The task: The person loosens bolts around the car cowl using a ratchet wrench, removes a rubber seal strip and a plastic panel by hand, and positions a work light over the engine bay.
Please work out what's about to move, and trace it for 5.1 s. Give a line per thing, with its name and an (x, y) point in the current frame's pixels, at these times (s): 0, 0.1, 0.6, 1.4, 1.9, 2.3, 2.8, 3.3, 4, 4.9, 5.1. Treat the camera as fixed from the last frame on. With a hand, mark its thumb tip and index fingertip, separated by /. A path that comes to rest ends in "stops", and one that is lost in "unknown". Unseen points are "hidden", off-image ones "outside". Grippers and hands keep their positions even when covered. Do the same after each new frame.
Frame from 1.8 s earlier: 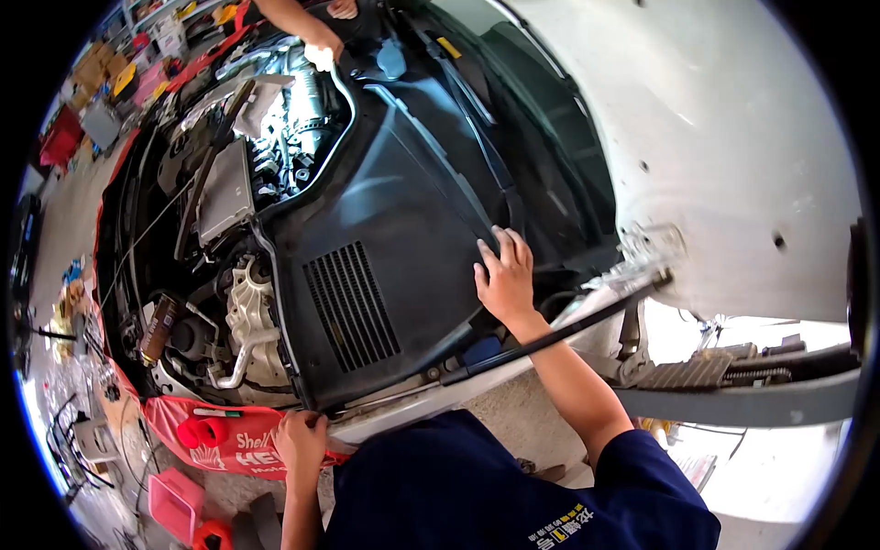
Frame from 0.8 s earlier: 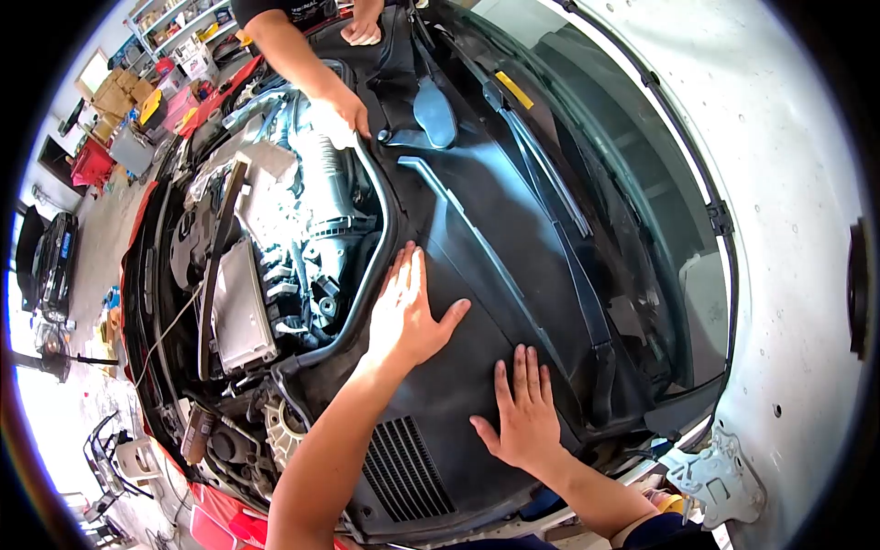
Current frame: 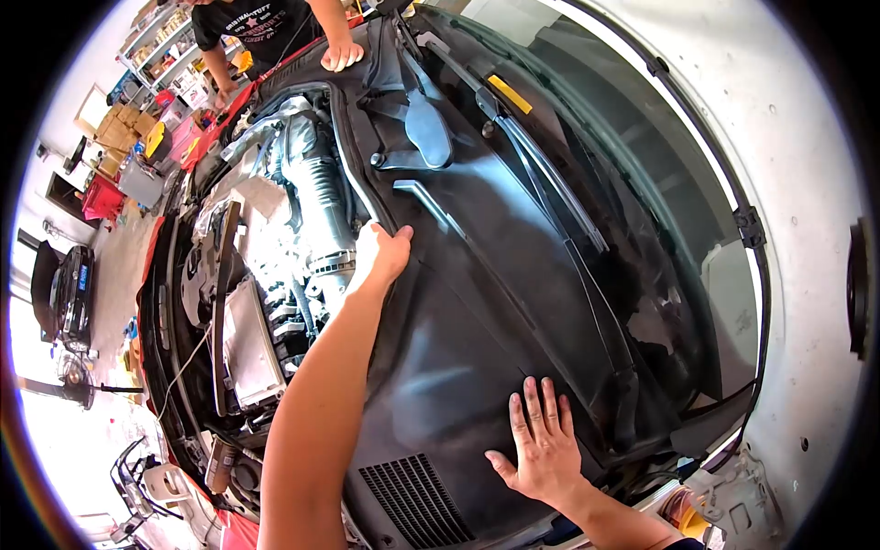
left hand: (409, 229)/(376, 231) (408, 228)/(378, 231) (408, 223)/(379, 228) (411, 227)/(394, 226) (401, 214)/(389, 238) (381, 204)/(379, 247) (389, 213)/(379, 237) (407, 263)/(388, 261) (373, 187)/(361, 188) (371, 188)/(362, 187) (382, 187)/(365, 183)

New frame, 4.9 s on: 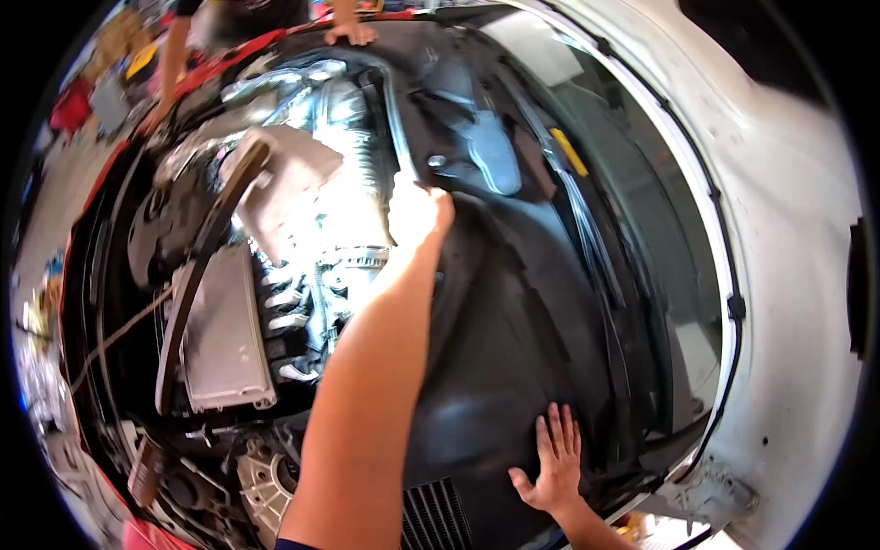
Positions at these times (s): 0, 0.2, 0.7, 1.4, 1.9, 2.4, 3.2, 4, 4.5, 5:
metal work light with long handle: (267, 187) (267, 187) (267, 187) (267, 187) (267, 187) (267, 187) (187, 62) (344, 92) (391, 146) (365, 292)
left hand: (425, 189)/(411, 184) (431, 192)/(410, 181) (469, 281)/(461, 248) (526, 300)/(476, 261) (517, 264)/(459, 224) (435, 275)/(420, 242) (223, 291)/(201, 281) (257, 255)/(219, 239) (274, 268)/(240, 247) (212, 489)/(174, 470)

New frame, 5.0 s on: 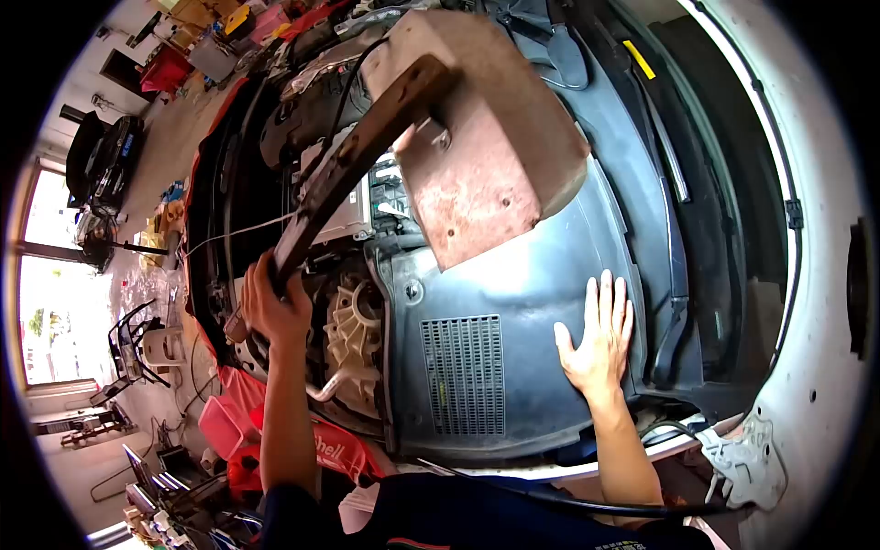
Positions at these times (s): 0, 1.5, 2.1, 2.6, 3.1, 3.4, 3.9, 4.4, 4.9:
metal work light with long handle: (443, 140) (344, 158) (327, 241) (298, 267) (225, 225) (289, 146) (357, 80) (378, 29) (355, 20)
left hand: (292, 265)/(269, 248) (295, 335)/(275, 325) (295, 414)/(270, 402) (282, 430)/(257, 418) (242, 425)/(220, 408) (249, 361)/(226, 344) (296, 266)/(268, 258) (325, 212)/(292, 205) (295, 195)/(263, 193)
right hand: (562, 326)/(596, 280) (403, 315)/(411, 270) (400, 316)/(411, 279) (402, 314)/(424, 270) (403, 301)/(436, 249) (437, 282)/(457, 247) (534, 187)/(536, 161) (534, 183)/(539, 157) (532, 102)/(517, 79)

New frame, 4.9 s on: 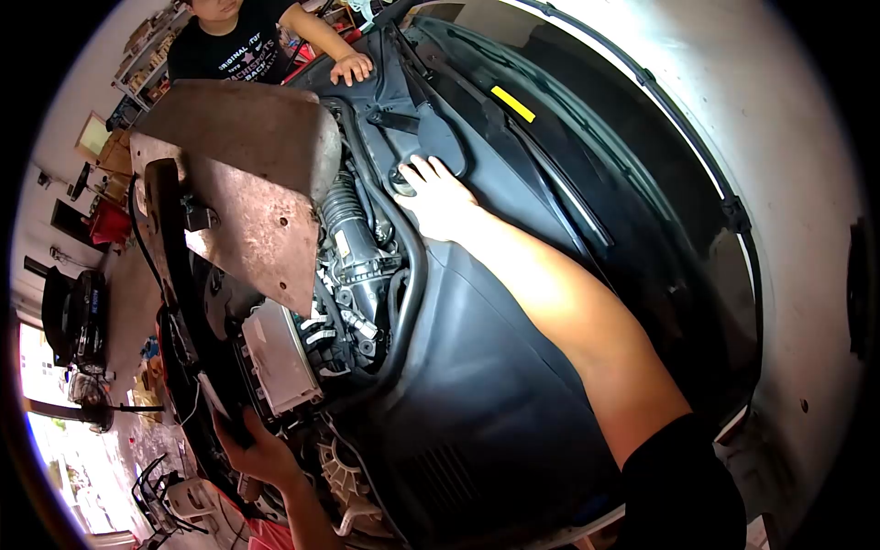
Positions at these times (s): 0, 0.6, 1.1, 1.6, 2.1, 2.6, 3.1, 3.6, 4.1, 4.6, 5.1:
metal work light with long handle: (220, 213) (190, 234) (263, 207) (287, 216) (327, 214) (288, 200) (268, 198) (263, 196) (252, 196) (234, 193) (246, 200)
left hand: (240, 407)/(216, 406) (231, 348)/(214, 349) (250, 322)/(228, 323) (257, 322)/(235, 320) (265, 317)/(244, 309) (256, 316)/(234, 314) (251, 318)/(229, 317) (251, 318)/(228, 318) (248, 319)/(227, 319) (238, 323)/(219, 327) (236, 322)/(218, 324)
right hand: (419, 213)/(398, 192) (420, 215)/(395, 187) (367, 116)/(358, 102) (364, 115)/(355, 104) (443, 202)/(428, 161) (506, 227)/(502, 205) (512, 229)/(503, 208) (512, 229)/(504, 207) (512, 232)/(505, 209) (513, 228)/(503, 206) (515, 222)/(502, 206)

